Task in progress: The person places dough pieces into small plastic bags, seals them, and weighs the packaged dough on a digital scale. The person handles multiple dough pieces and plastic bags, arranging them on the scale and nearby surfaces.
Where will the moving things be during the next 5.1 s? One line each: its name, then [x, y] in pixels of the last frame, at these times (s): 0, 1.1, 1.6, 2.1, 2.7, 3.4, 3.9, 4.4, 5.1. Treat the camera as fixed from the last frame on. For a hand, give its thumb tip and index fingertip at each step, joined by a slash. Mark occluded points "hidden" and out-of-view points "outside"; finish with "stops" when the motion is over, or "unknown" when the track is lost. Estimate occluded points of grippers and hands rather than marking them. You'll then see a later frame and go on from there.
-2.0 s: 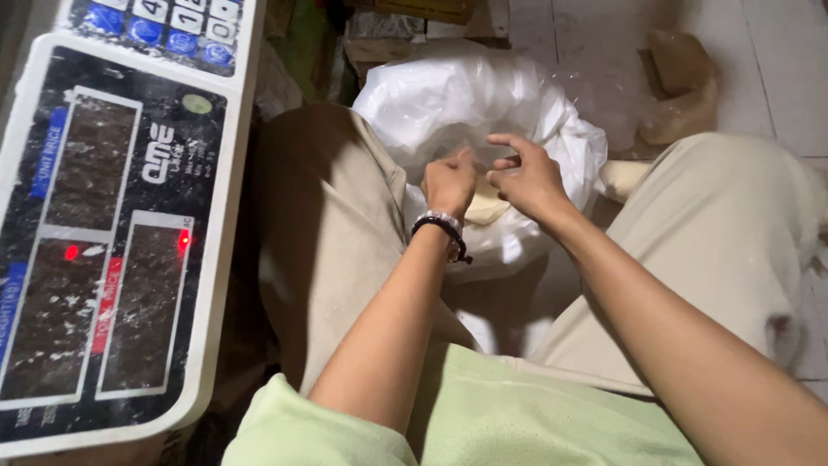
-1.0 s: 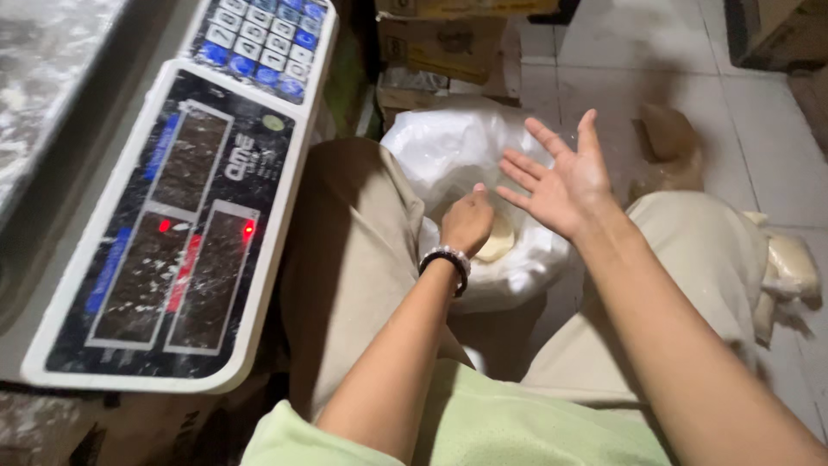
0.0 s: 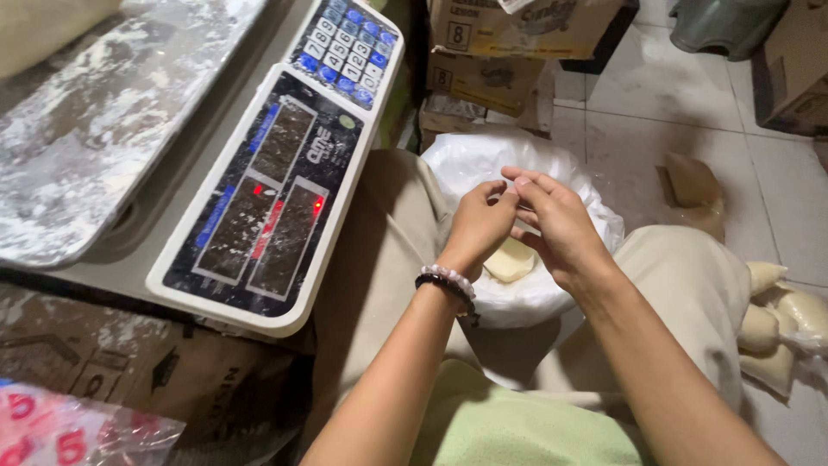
small clear plastic bag: hidden outside outside outside outside outside outside [220, 310] [478, 206]
left hand: [514, 190]/[505, 184] [144, 297]/[192, 225] outside outside unknown
right hand: [522, 184]/[504, 175] [194, 242]/[155, 208] outside outside outside outside [255, 265]/[278, 287] [374, 209]/[355, 218] [551, 169]/[547, 172]

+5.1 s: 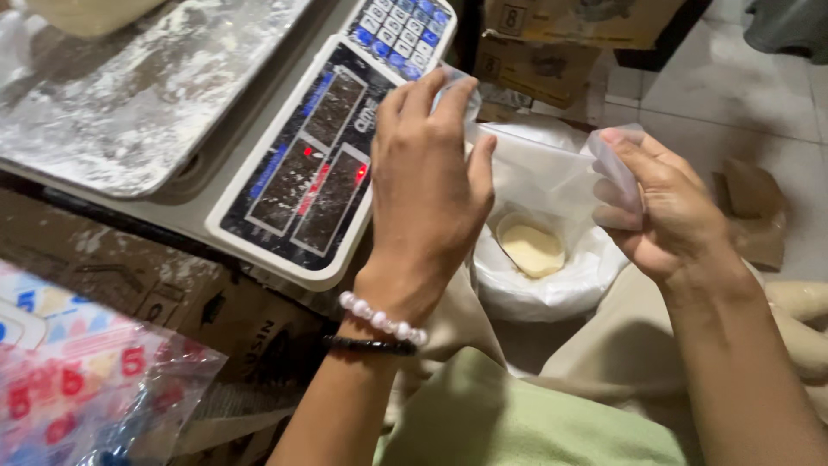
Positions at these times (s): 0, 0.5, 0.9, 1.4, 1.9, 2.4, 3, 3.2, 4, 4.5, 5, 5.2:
small clear plastic bag: [543, 166] [610, 185] [632, 170] [583, 203] [560, 210] [547, 231] [539, 220] [550, 222] [537, 230] [554, 218] [558, 215] [562, 214]
left hand: [486, 142]/[466, 83] [598, 185]/[602, 165] [605, 181]/[599, 180] [590, 196]/[571, 206] [580, 219]/[544, 219] [522, 214]/[511, 213] [517, 190]/[511, 189] [531, 200]/[531, 201] [525, 190]/[520, 211] [532, 183]/[548, 188] [523, 184]/[552, 184] [528, 190]/[561, 192]
right hand: [615, 139]/[610, 143] [655, 149]/[657, 154] [688, 140]/[705, 150] [592, 212]/[582, 204] [567, 236]/[563, 230] [568, 222]/[586, 236] [567, 232]/[571, 223] [577, 229]/[578, 227] [560, 207]/[541, 220] [590, 204]/[578, 185] [594, 207]/[587, 204] [598, 201]/[579, 199]

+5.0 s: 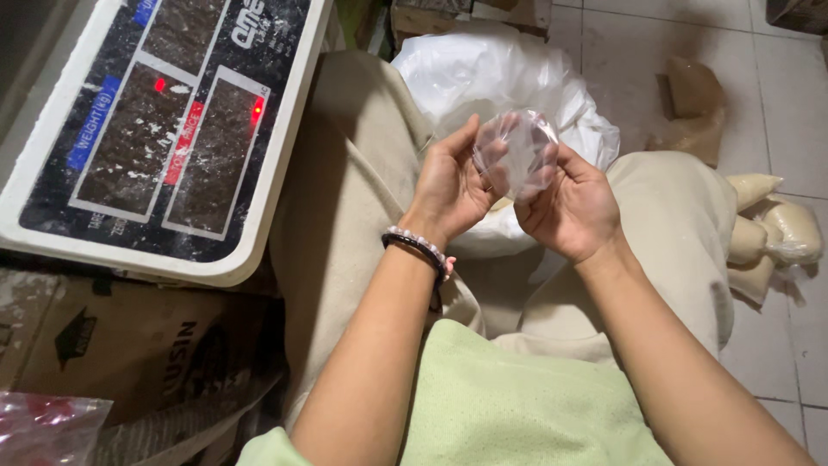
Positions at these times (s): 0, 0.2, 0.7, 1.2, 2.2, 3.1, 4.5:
left hand: [471, 116]/[507, 115] [478, 124]/[517, 125] [475, 121]/[507, 123] [489, 121]/[496, 138] [478, 120]/[513, 116] [510, 183]/[536, 189] [474, 170]/[483, 133]
right hand: [556, 141]/[549, 139] [561, 134]/[540, 132] [548, 142]/[542, 139] [552, 152]/[531, 153] [516, 167]/[529, 147] [538, 175]/[553, 168] [491, 195]/[511, 132]

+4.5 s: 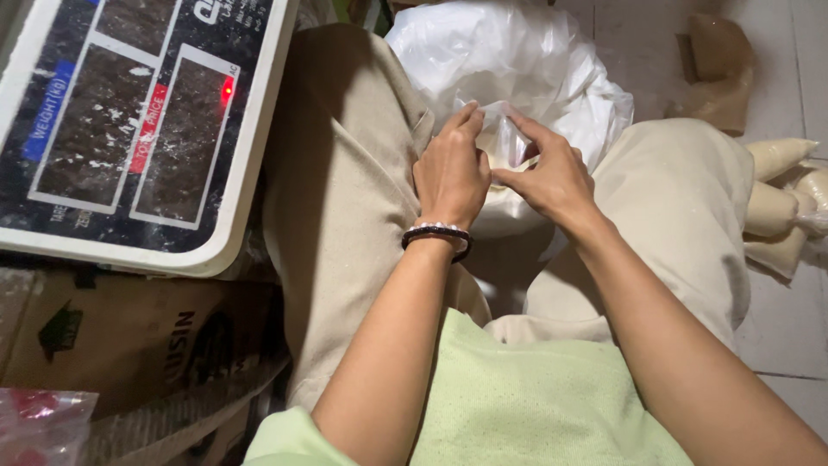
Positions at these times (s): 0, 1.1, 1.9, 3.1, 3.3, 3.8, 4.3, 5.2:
left hand: [473, 151]/[480, 111] [472, 135]/[476, 100] [470, 145]/[474, 104] [466, 146]/[475, 117] [465, 145]/[476, 122] [466, 142]/[485, 127] [461, 138]/[471, 123] [480, 157]/[482, 121]
right hand: [492, 176]/[511, 108] [503, 152]/[529, 148] [499, 157]/[527, 150] [491, 155]/[491, 123] [505, 149]/[500, 120] [496, 138]/[503, 125] [499, 173]/[494, 135] [487, 164]/[488, 118]

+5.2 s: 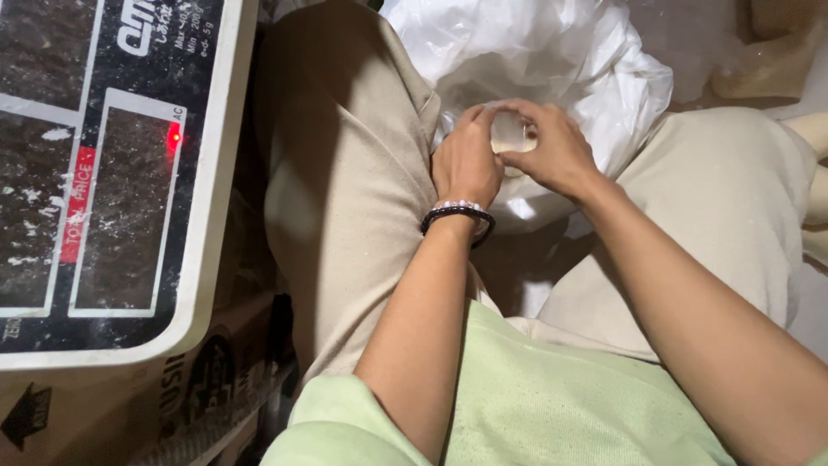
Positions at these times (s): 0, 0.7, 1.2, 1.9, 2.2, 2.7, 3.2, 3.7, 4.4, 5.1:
small clear plastic bag: [508, 132] [507, 125] [524, 121] [515, 128] [520, 118] [514, 124] [518, 127] [505, 114] [513, 120] [502, 131]
left hand: [492, 154]/[494, 112] [555, 191]/[522, 96] [556, 157]/[526, 74] [477, 140]/[493, 113] [478, 132]/[488, 97] [491, 146]/[508, 103] [493, 135]/[494, 97] [559, 153]/[558, 139] [525, 116]/[507, 100] [476, 142]/[486, 109]
right hand: [500, 161]/[501, 106] [510, 136]/[510, 100] [523, 139]/[529, 86] [537, 133]/[532, 136] [555, 143]/[528, 125] [522, 132]/[529, 139] [520, 153]/[522, 122] [517, 146]/[514, 95] [520, 154]/[516, 93] [523, 148]/[513, 116]

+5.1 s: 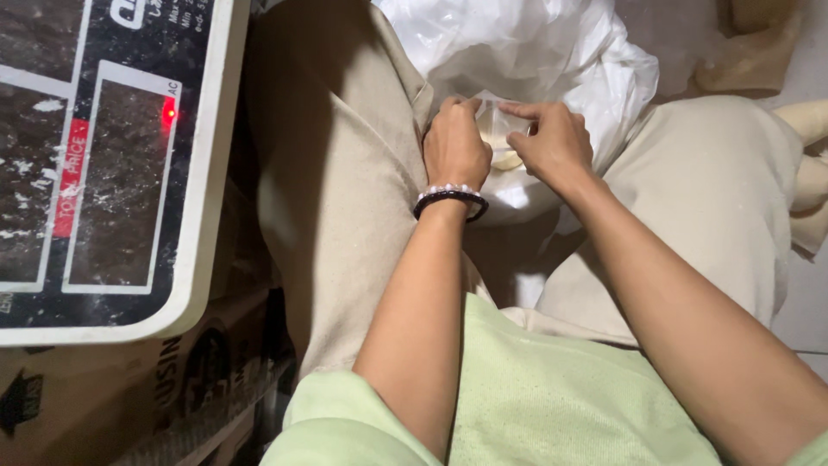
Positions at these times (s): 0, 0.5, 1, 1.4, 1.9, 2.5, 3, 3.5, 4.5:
small clear plastic bag: [495, 123] [496, 126] [501, 124] [503, 123] [504, 132] [503, 132] [482, 89] [492, 104] [495, 131]
clear plastic scoop with pale yellow contents: [505, 155] [505, 155] [505, 155] [505, 155] [518, 141] [516, 139] [525, 120] [569, 91] [542, 134]
left hand: [470, 134]/[479, 101] [460, 127]/[478, 100] [470, 125]/[484, 99] [466, 121]/[481, 95] [474, 130]/[486, 112] [475, 134]/[486, 118] [455, 117]/[451, 74] [462, 123]/[465, 95] [472, 133]/[479, 97]
right hand: [517, 140]/[506, 108] [516, 140]/[508, 100] [520, 142]/[496, 127] [536, 112]/[552, 85] [525, 128]/[527, 136] [519, 121]/[528, 124] [554, 89]/[563, 72] [647, 58]/[628, 53] [603, 80]/[598, 71]

